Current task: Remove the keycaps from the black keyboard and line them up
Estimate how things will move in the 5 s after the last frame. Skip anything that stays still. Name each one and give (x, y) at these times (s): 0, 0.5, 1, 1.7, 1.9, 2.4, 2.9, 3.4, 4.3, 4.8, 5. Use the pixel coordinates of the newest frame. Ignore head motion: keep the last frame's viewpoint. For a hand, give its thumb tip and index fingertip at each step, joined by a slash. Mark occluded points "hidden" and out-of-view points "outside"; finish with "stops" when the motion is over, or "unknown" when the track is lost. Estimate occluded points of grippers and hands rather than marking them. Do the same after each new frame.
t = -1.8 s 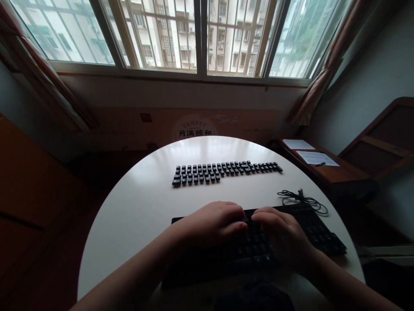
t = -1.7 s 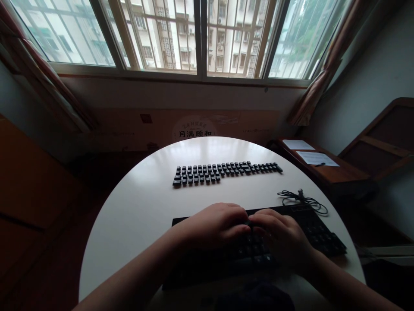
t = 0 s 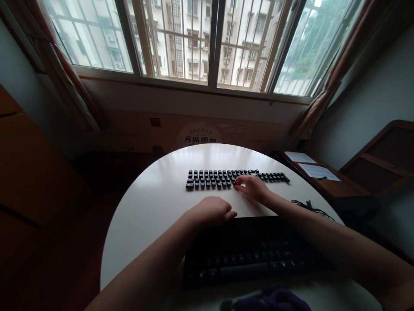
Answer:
wire keycap puller: (245, 184) (253, 179) (290, 211) (284, 217) (283, 218) (284, 221) (281, 238) (294, 222) (285, 222) (276, 224) (276, 224)
black keycap: hidden hidden hidden hidden hidden hidden hidden (272, 231) (255, 210) (249, 208) (249, 207)
left hand: (236, 215)/(225, 221) (238, 216)/(225, 222) (238, 214)/(224, 221) (239, 214)/(224, 219) (239, 214)/(224, 219) (239, 215)/(223, 218) (238, 215)/(223, 218) (238, 214)/(224, 218) (240, 210)/(229, 216) (253, 213)/(249, 215) (252, 212)/(248, 216)
right hand: (237, 186)/(235, 185) (246, 180)/(245, 183) (292, 205)/(285, 213) (282, 219)/(279, 231) (282, 220)/(279, 232) (282, 224)/(280, 237) (281, 244)/(280, 251) (299, 220)/(288, 230) (281, 225)/(275, 227) (277, 232)/(271, 231) (278, 232)/(271, 230)

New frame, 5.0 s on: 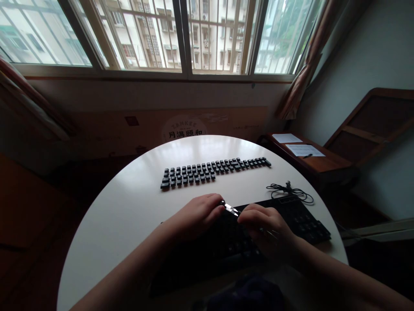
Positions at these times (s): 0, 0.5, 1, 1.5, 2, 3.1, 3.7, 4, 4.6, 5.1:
wire keycap puller: (246, 219) (265, 208) (257, 236) hidden hidden (231, 177) (269, 174) (268, 199) (261, 212) (261, 216)
black keycap: (223, 203) (222, 204) (235, 220) (232, 177) (221, 180) (219, 177) stops
left hand: (223, 209)/(221, 213) (222, 209)/(220, 214) (238, 228)/(236, 232) (219, 208)/(212, 211) (221, 217)/(211, 217) (221, 217)/(208, 218) stops
right hand: (248, 226)/(239, 226) (261, 209)/(251, 211) (244, 229)/(236, 222) (234, 181)/(231, 178) (223, 182)/(219, 179) (220, 178)/(217, 174) (276, 161)/(256, 164) (267, 202)/(260, 201) (255, 216)/(256, 221) (255, 221)/(257, 227)

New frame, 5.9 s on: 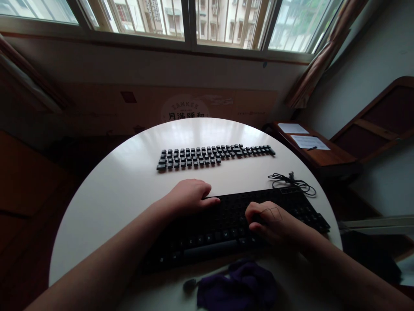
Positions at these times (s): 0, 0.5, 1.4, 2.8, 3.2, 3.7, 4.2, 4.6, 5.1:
wire keycap puller: (259, 215) (262, 213) (250, 213) (235, 192) (230, 157) (233, 164) (234, 162) (234, 160) (235, 158)
black keycap: hidden hidden (229, 198) (220, 186) (219, 159) (223, 165) (223, 162) stops
left hand: (219, 202)/(202, 202) (219, 202)/(202, 202) (232, 207)/(227, 206) (223, 189)/(225, 192) (212, 175)/(211, 188) (216, 190)/(213, 197) (217, 193)/(213, 199) (218, 192)/(214, 199) (218, 188)/(212, 200)
right hand: (248, 228)/(251, 226) (255, 222)/(253, 222) (252, 224)/(247, 227) (229, 190)/(220, 183) (222, 165)/(219, 161) (226, 167)/(222, 164) (226, 165)/(223, 162) (225, 163)/(224, 161) (226, 157)/(225, 155)

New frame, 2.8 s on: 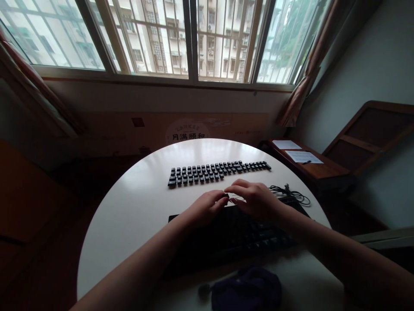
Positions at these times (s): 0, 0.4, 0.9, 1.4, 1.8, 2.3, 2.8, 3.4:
wire keycap puller: (240, 201) (233, 172) (236, 179) (236, 177) (236, 175) (237, 173) (267, 192) (276, 216)
black keycap: (227, 196) (224, 174) (227, 179) (227, 176) stops
left hand: (229, 199)/(231, 202) (219, 187)/(218, 200) (223, 201)/(220, 208) (224, 204)/(221, 210) (225, 203)/(221, 210) (225, 199)/(220, 211) (225, 207)/(220, 211) (225, 206)/(221, 210)
right hand: (234, 200)/(226, 194) (227, 179)/(224, 176) (230, 181)/(226, 179) (230, 179)/(227, 177) (229, 178)/(227, 176) (229, 172)/(228, 171) (270, 179)/(255, 189) (270, 210)/(266, 217)

